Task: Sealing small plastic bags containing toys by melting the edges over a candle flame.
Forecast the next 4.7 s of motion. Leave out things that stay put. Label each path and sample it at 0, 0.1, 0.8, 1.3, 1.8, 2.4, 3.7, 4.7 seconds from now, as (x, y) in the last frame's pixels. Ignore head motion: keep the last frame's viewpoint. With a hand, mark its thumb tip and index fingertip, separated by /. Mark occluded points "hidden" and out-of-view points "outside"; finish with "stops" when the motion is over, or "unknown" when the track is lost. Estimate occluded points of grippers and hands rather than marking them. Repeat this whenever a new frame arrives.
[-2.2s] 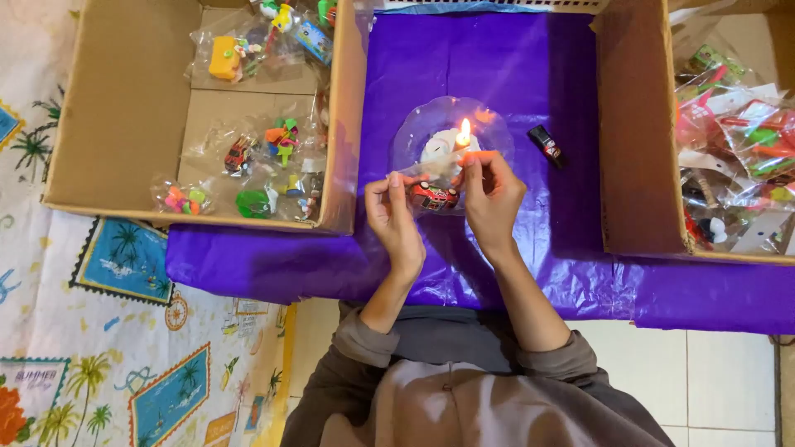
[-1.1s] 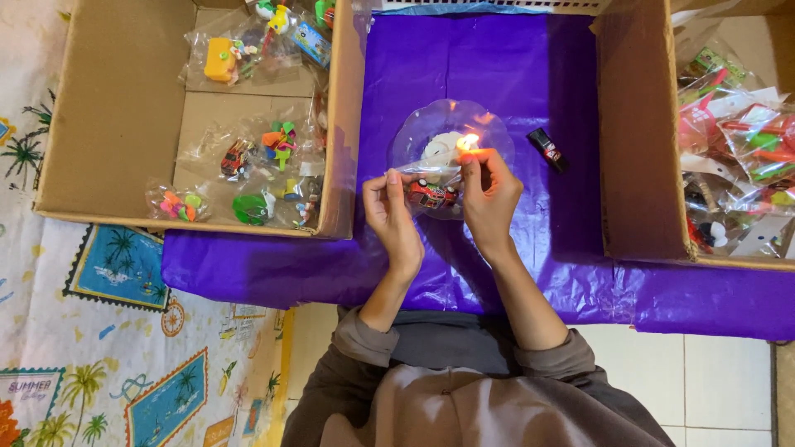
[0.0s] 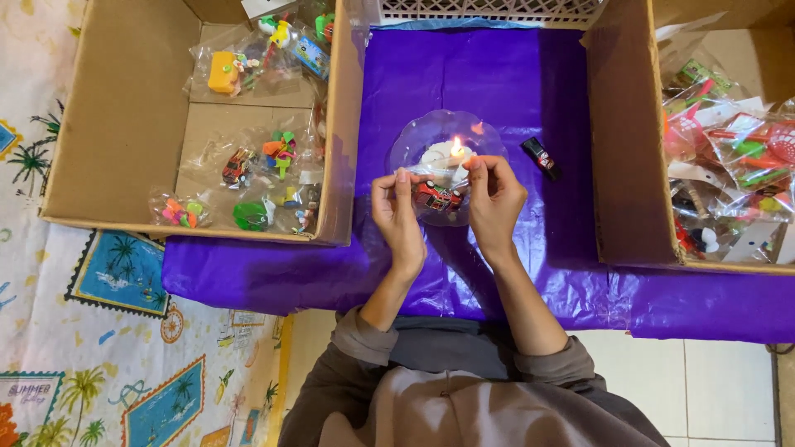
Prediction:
left hand: (399, 173)/(404, 177) (399, 174)/(403, 178) (394, 176)/(399, 179) (403, 173)/(407, 179) (408, 175)/(414, 179) (413, 183)/(415, 187) (410, 175)/(413, 178) (402, 158)/(407, 165)
right hand: (477, 157)/(466, 167) (477, 158)/(467, 166) (471, 160)/(461, 169) (481, 159)/(470, 168) (492, 163)/(479, 169) (484, 178)/(476, 179) (483, 170)/(475, 181) (477, 153)/(468, 167)

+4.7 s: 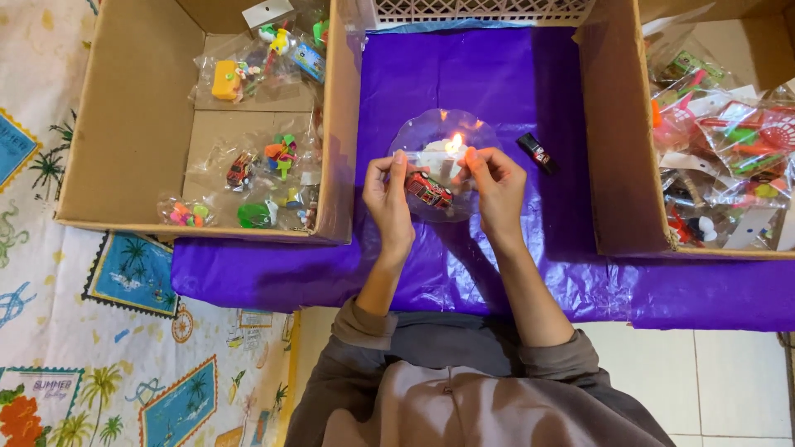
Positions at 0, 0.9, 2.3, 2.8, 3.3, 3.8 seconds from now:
bagged red toy car: (431, 187) (437, 185) (441, 202) (441, 205) (449, 207) (444, 201)
left hand: (397, 157)/(403, 163) (407, 153)/(412, 160) (422, 169)/(426, 177) (433, 170)/(434, 177) (442, 175)/(444, 177) (428, 169)/(432, 169)
right hand: (469, 148)/(461, 163) (481, 149)/(472, 162) (465, 179)/(465, 180) (454, 184)/(457, 180) (457, 184)/(461, 182) (461, 172)/(458, 164)

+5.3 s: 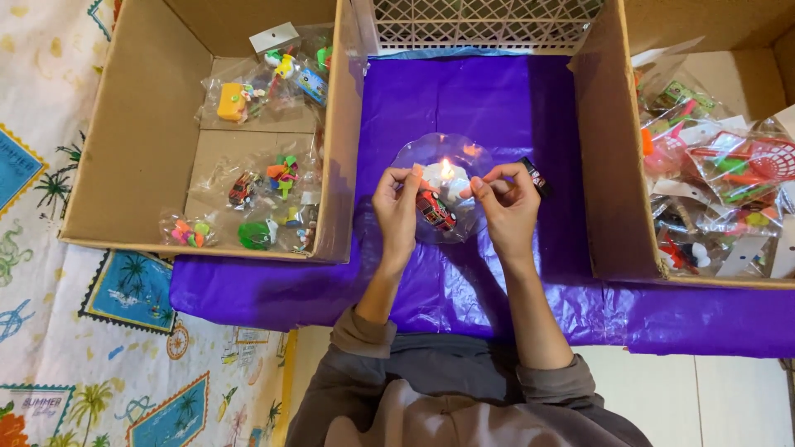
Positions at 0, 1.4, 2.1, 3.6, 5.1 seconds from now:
bagged red toy car: (439, 207) (449, 223) (436, 231) (435, 196) (449, 212)
left hand: (416, 169)/(419, 177) (427, 184)/(429, 193) (432, 201)/(432, 213) (418, 157)/(420, 167) (435, 170)/(437, 181)
right hand: (471, 176)/(483, 175) (479, 194)/(489, 188) (450, 220)/(450, 218) (455, 178)/(455, 188) (469, 189)/(471, 199)

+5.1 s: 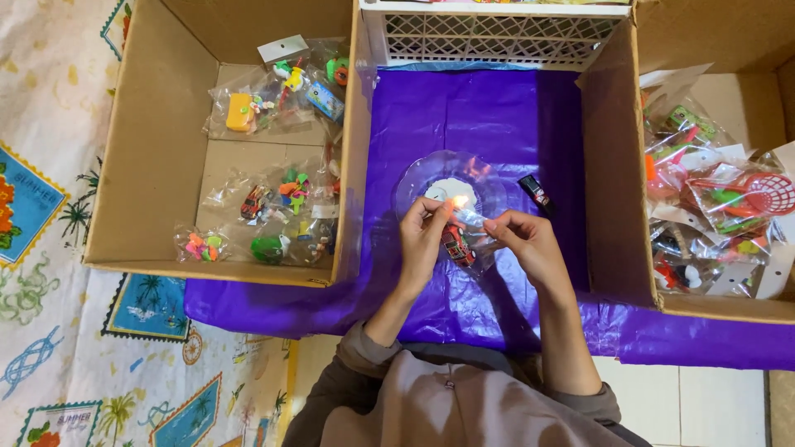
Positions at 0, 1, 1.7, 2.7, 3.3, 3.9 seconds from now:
bagged red toy car: (460, 243) (460, 272) (457, 255) (457, 248) (463, 254) (464, 275)
left hand: (446, 202)/(448, 211) (462, 233)/(458, 238) (450, 219)/(449, 223) (451, 208)/(447, 211) (458, 214)/(455, 215) (480, 241)/(477, 239)
right hand: (479, 224)/(481, 233) (460, 240)/(463, 239) (487, 226)/(486, 226) (482, 225)/(480, 231) (490, 231)/(490, 238) (479, 234)/(479, 231)

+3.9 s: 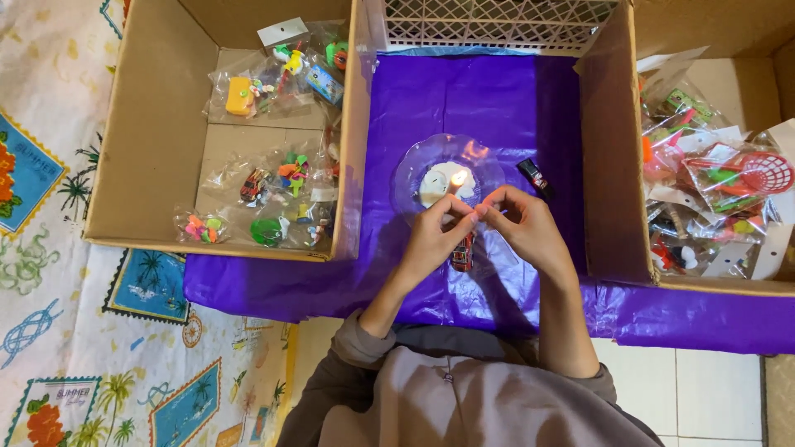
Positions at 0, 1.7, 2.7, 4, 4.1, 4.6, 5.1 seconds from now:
bagged red toy car: (463, 248) (699, 89) hidden hidden hidden hidden hidden
bagged small yellow and white toy figure: (293, 61) (293, 61) (293, 61) (293, 61) (293, 61) (293, 61) (278, 56)
left hand: (480, 216)/(477, 214) (516, 241)/(526, 232) (360, 327)/(362, 310) (211, 233)/(215, 225) (202, 203)/(200, 196) (218, 192)/(205, 182) (218, 186)/(201, 180)
right hand: (479, 210)/(479, 207) (608, 246)/(605, 228) unknown

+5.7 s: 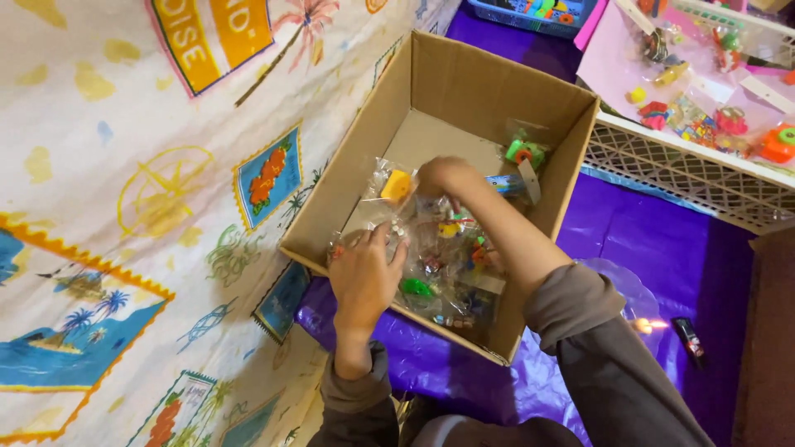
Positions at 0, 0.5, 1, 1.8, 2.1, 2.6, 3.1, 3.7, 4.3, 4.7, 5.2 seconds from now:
bagged yellow toy camera: (396, 186) (396, 186) (396, 186) (388, 190) (387, 201) (392, 201) (402, 203) (667, 397) (742, 432) (706, 424) (701, 414)
bagged green toy camera: (524, 154) (492, 183) (445, 226) (400, 289) stops
bagged small yellow and white toy figure: (448, 227) (395, 277) stops
left hand: (408, 244)/(390, 226) (407, 244)/(389, 228) (401, 246)/(386, 232) (398, 234)/(383, 219) (393, 234)/(380, 222) (388, 218)/(375, 206) (389, 228)/(342, 188) (651, 406)/(656, 331) (711, 375)/(717, 368) (676, 355)/(685, 359) (681, 356)/(685, 363)
right hand: (418, 194)/(438, 191) (466, 171)/(476, 166) (431, 220)/(431, 204) (403, 234)/(382, 212) (390, 216)/(387, 186) (405, 232)/(386, 212) (430, 222)/(402, 166) (697, 365)/(691, 353) outside/(793, 388) (766, 395)/(759, 397) (736, 389)/(738, 382)

